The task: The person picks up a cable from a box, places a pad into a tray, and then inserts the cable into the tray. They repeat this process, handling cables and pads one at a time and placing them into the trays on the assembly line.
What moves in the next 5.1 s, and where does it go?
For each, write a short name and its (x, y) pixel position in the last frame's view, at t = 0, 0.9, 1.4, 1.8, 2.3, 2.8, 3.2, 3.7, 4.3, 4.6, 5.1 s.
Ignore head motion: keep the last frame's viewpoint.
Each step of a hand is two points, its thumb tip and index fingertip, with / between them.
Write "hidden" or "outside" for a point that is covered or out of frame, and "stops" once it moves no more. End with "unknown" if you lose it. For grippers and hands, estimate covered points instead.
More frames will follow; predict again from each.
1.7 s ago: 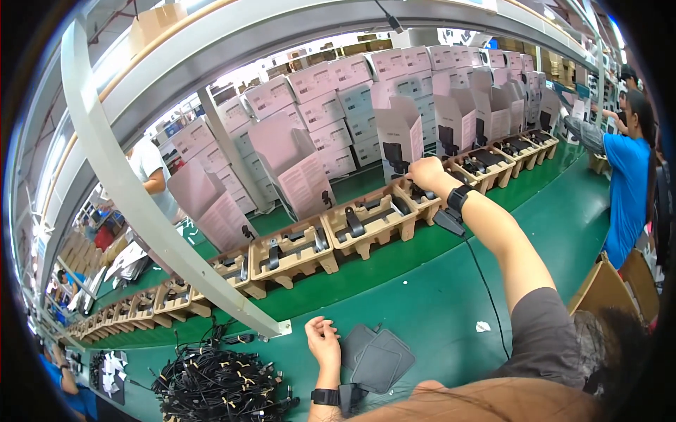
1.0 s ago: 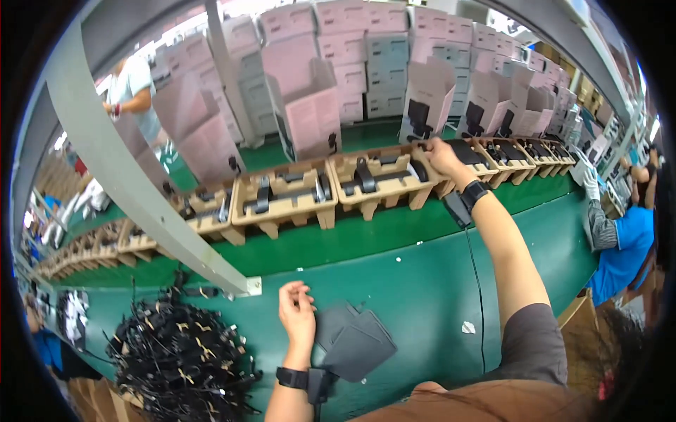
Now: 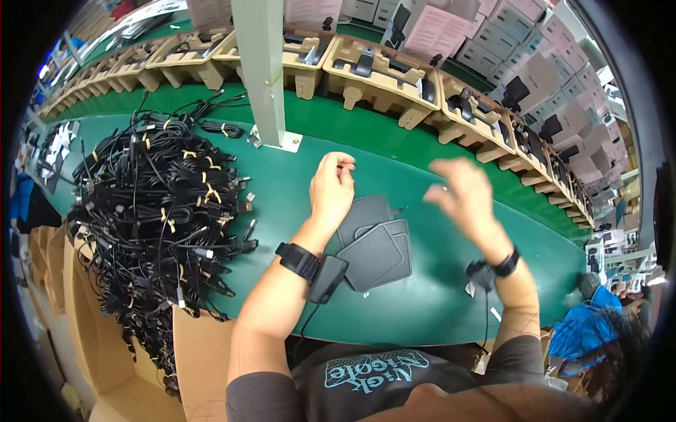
dark gray square pad: (370, 258) (520, 130) (494, 109) (495, 111) (497, 114) stops
coiled black cable: hidden hidden hidden hidden hidden hidden (254, 135) (409, 147) (385, 154) (364, 199) (477, 94)
left hand: (347, 167)/(350, 161) (343, 172)/(348, 167) (331, 162)/(337, 161) (332, 164)/(339, 163) (341, 157)/(346, 154) (350, 154)/(352, 150) (352, 166)/(352, 153) (350, 151)/(313, 119) (362, 158)/(382, 171) (373, 174)/(380, 192) (321, 148)/(322, 147)
right hand: (438, 194)/(446, 165) (544, 117)/(539, 110) (497, 100)/(494, 90) (484, 110)/(480, 98) (489, 98)/(481, 81) (222, 189)/(216, 163) (263, 149)/(273, 133) (415, 164)/(425, 156) (385, 172)/(392, 164) (370, 194)/(352, 165) (483, 90)/(485, 94)

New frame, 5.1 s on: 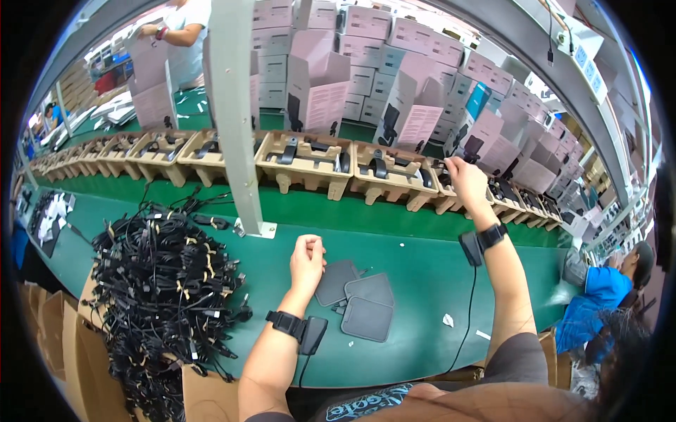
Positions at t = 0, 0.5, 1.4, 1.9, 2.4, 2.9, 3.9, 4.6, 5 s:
dark gray square pad: (367, 319) (367, 319) (367, 319) (333, 315) (355, 274) (426, 164) (407, 169) stops
coiled black cable: hidden hidden hidden hidden hidden hidden hidden (304, 186) (332, 226)
left hand: (322, 241)/(322, 240) (311, 244)/(312, 241) (302, 243)/(305, 240) (300, 242)/(302, 238) (353, 283)/(349, 276) (321, 262)/(313, 244) (324, 251)/(317, 237) (315, 249)/(308, 235) (305, 245)/(288, 224)
right hand: (447, 161)/(450, 164) (434, 165)/(443, 169) (440, 172)/(440, 169) (353, 327)/(350, 289) (373, 269)/(377, 259) (447, 154)/(444, 148) (239, 249)/(229, 236) (306, 202)/(311, 186) (333, 238)/(338, 225)

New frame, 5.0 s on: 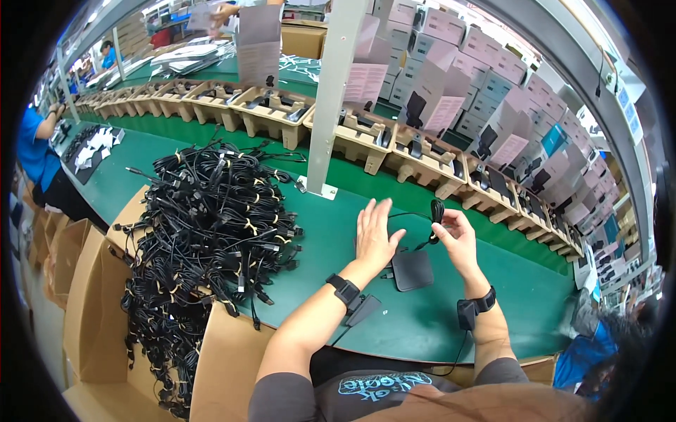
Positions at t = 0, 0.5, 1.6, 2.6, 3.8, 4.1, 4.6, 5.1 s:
dark gray square pad: (413, 270) (413, 270) (413, 270) (413, 270) (428, 189) (462, 155) (443, 155) (449, 158)
coiled black cable: (436, 214) (405, 249) (473, 163) (470, 162) hidden hidden hidden hidden
left hand: (402, 228)/(392, 203) (407, 226)/(418, 242) (375, 221)/(378, 214) (364, 217)/(367, 212) (377, 233)/(372, 224) (367, 226)/(363, 220) (362, 221)/(360, 219) (362, 216)/(360, 211)
right hand: (435, 225)/(441, 214) (410, 250)/(404, 220) (476, 168)/(479, 170) (475, 169)/(476, 171) (445, 179)/(444, 173) (475, 141)/(474, 137) (453, 151)/(456, 147) (275, 221)/(271, 211)

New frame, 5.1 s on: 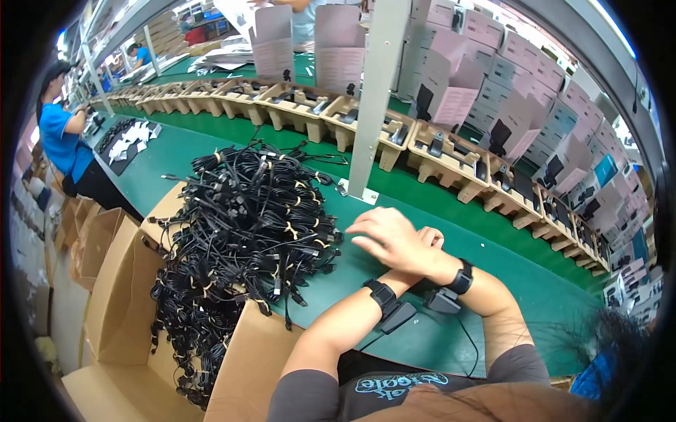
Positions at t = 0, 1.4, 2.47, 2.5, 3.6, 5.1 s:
coiled black cable: hidden (423, 212) (413, 240) (411, 248) (412, 212) (442, 197)
left hand: (441, 243)/(438, 237) (428, 244)/(429, 237) (407, 226)/(408, 240) (405, 229)/(404, 242) (394, 215)/(402, 227) (382, 216)/(388, 217)
right hand: (358, 243)/(353, 231) (423, 229)/(428, 219) (408, 224)/(416, 197) (402, 228)/(405, 204) (415, 204)/(402, 214) (442, 204)/(445, 197)

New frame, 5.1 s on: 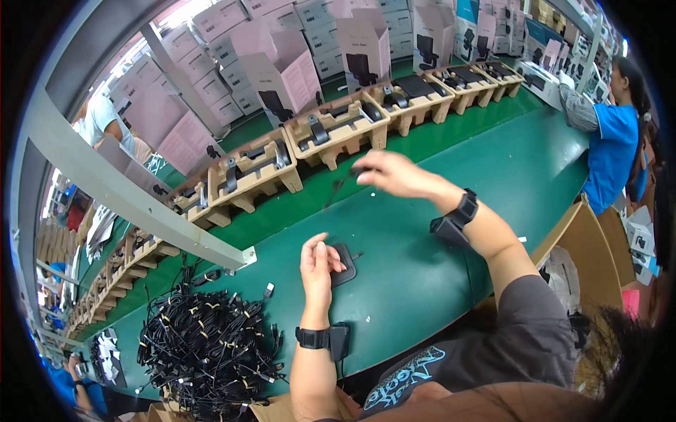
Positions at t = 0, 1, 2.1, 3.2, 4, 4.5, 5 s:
dark gray square pad: (340, 264) (340, 264) (340, 264) (294, 175) (365, 108) (362, 108) (359, 108)
coiled black cable: (356, 172) (368, 91) (382, 93) hidden hidden hidden hidden
left hand: (321, 242)/(328, 236) (309, 255)/(318, 250) (277, 264)/(282, 257) (260, 264)/(257, 258) (262, 267)/(259, 258) (267, 259)/(262, 250) (275, 253)/(264, 248)
right hand: (362, 179)/(359, 168) (369, 94)/(376, 92) (389, 100)/(390, 95) (312, 163)/(316, 151) (369, 98)/(376, 92) (289, 159)/(279, 148) (184, 333)/(167, 322)

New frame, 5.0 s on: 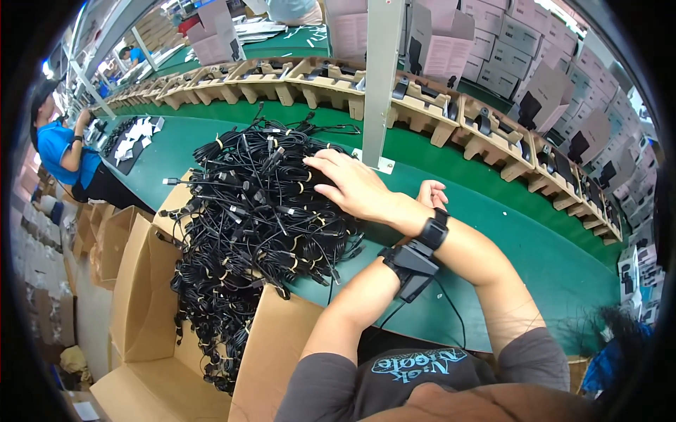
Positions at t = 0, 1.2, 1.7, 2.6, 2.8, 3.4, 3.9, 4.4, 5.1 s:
coiled black cable: hidden (466, 166) (440, 163) (402, 203) (416, 217) (562, 151) (539, 142) (538, 147) hidden
left hand: (451, 197)/(445, 184) (424, 188)/(419, 174) (415, 176)/(422, 179) (410, 190)/(406, 202) (420, 208)/(411, 222) (410, 202)/(410, 206) (403, 203)/(403, 206) (396, 202)/(397, 205) (387, 188)/(388, 191)
right hand: (327, 188)/(318, 162) (470, 183)/(474, 175) (445, 184)/(449, 171) (399, 221)/(395, 186) (418, 226)/(416, 204) (561, 156)/(564, 154) (539, 144)/(546, 143) (538, 152)/(548, 151) (584, 282)/(599, 275)

